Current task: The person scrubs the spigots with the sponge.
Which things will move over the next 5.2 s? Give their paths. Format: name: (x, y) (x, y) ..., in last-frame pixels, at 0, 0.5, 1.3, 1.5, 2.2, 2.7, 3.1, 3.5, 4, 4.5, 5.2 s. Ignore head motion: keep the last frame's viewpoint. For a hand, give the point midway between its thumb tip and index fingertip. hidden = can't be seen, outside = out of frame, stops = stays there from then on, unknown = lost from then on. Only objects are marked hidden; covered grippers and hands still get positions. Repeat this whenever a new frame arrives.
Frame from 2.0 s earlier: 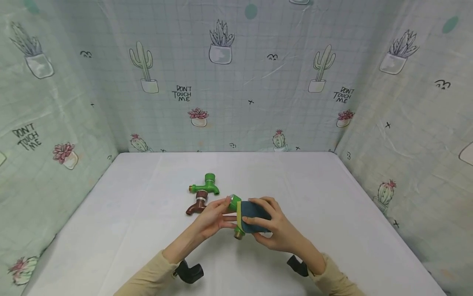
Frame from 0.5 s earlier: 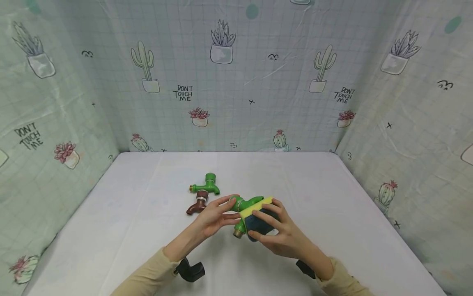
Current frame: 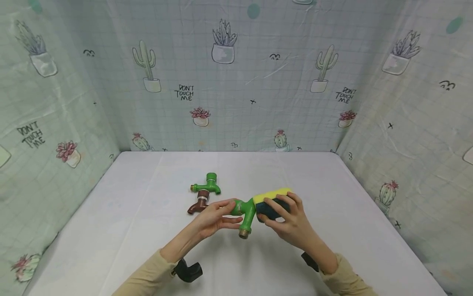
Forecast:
long green spigot: (248, 211) (252, 210) (247, 222) (245, 230) (249, 219) (247, 218) (245, 232) (244, 233) (243, 212) (242, 207) (239, 206)
yellow and dark green sponge: (273, 204) (284, 201) (265, 209) (262, 213) (269, 199) (266, 200) (259, 213) (257, 216) (264, 208) (267, 203) (268, 206)
left hand: (236, 203) (239, 199) (243, 198) (242, 198) (248, 208) (245, 202) (241, 196) (240, 195) (238, 194) (235, 192) (231, 196)
right hand: (262, 220) (272, 212) (256, 220) (253, 224) (259, 205) (257, 206) (248, 224) (249, 225) (255, 216) (258, 212) (258, 218)

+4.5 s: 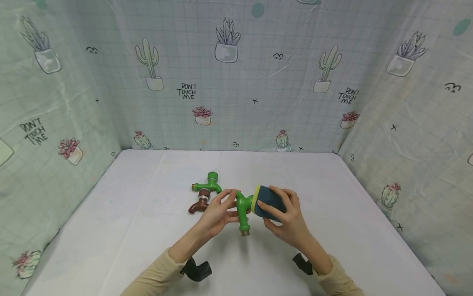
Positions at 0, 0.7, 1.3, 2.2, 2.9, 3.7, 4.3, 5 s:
long green spigot: (243, 207) (241, 206) (239, 204) (243, 218) (239, 207) (240, 209) (246, 201) (246, 215)
yellow and dark green sponge: (269, 203) (270, 207) (266, 211) (268, 200) (266, 213) stops
left hand: (237, 192) (233, 195) (232, 193) (243, 207) (234, 199) (231, 198) (238, 195) (244, 210)
right hand: (260, 212) (259, 218) (256, 224) (259, 207) (253, 227) (257, 226) (261, 229) (260, 225)

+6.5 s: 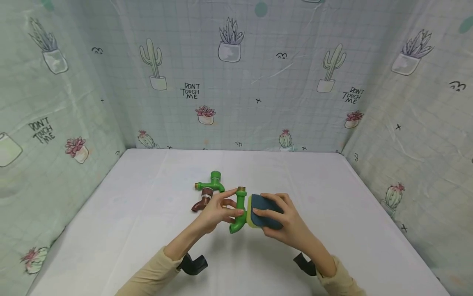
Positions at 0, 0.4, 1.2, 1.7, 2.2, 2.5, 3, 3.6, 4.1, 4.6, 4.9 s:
long green spigot: (241, 212) (241, 212) (242, 177) (242, 173) (248, 179) (248, 179) (246, 180) (248, 182) (244, 180) (247, 181) (248, 182)
yellow and dark green sponge: (265, 211) (268, 204) (268, 191) (271, 169) (277, 169) (271, 170) (269, 167) (276, 167) (264, 176) (266, 170) (268, 170)
left hand: (240, 200) (238, 198) (227, 180) (239, 176) (242, 175) (238, 171) (235, 172) stops
right hand: (255, 220) (258, 210) (258, 197) (262, 175) (269, 173) (263, 175) (264, 170) (272, 167) (259, 180) (261, 172) (263, 170)

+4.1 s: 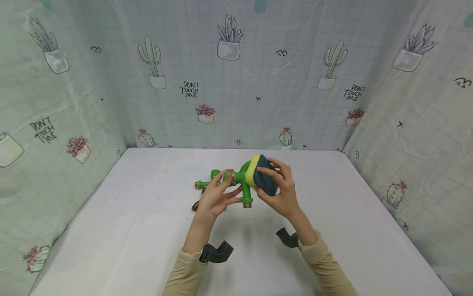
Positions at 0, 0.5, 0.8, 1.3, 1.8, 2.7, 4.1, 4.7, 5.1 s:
long green spigot: (243, 178) (246, 179) (246, 180) (242, 173) (234, 165) (234, 167) (243, 169) (231, 172) (246, 187)
yellow and dark green sponge: (262, 174) (264, 169) (267, 169) (264, 182) (265, 184) (272, 164) (274, 168) (261, 176) (264, 176)
left hand: (231, 172) (233, 174) (233, 174) (227, 171) (223, 171) (233, 174) (238, 175) (234, 175) (240, 178)
right hand: (257, 179) (259, 170) (262, 169) (259, 184) (262, 185) (266, 161) (276, 159) (260, 172) (259, 174)

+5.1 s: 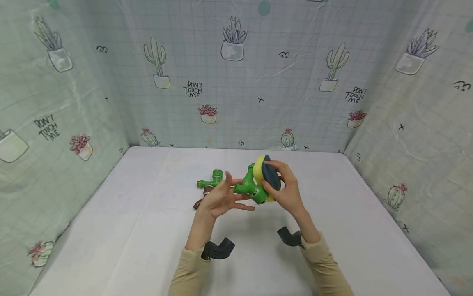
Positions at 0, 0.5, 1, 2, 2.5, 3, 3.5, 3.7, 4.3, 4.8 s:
long green spigot: (249, 187) (247, 192) (239, 187) (240, 187) (238, 178) (245, 184) (249, 189) (250, 191) (247, 192) (236, 198)
yellow and dark green sponge: (267, 176) (268, 178) (262, 185) (266, 179) (266, 180) (267, 181) (267, 181) (269, 180) (265, 183) (256, 188)
left hand: (243, 178) (244, 187) (237, 180) (235, 182) (230, 175) (240, 182) (249, 189) (249, 190) (244, 192) (241, 190)
right hand: (262, 174) (261, 181) (254, 192) (258, 186) (259, 190) (261, 190) (262, 188) (266, 186) (262, 178) (252, 195)

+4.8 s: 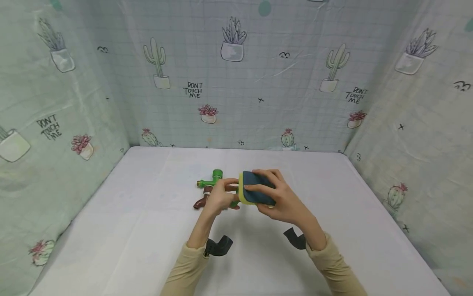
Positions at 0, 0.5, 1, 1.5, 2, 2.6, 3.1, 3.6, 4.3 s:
long green spigot: (236, 198) (244, 193) (240, 196) (247, 190) (239, 183) (245, 192) (243, 192) stops
yellow and dark green sponge: (256, 188) (261, 175) (260, 180) (268, 170) (290, 175) (299, 184) (299, 187) (293, 189) (294, 192)
left hand: (241, 190) (242, 191) (243, 189) (244, 192) (234, 182) (240, 190) (235, 189) (230, 186) (223, 179)
right hand: (252, 195) (255, 182) (253, 187) (262, 176) (285, 179) (293, 188) (294, 190) (288, 192) (288, 191)

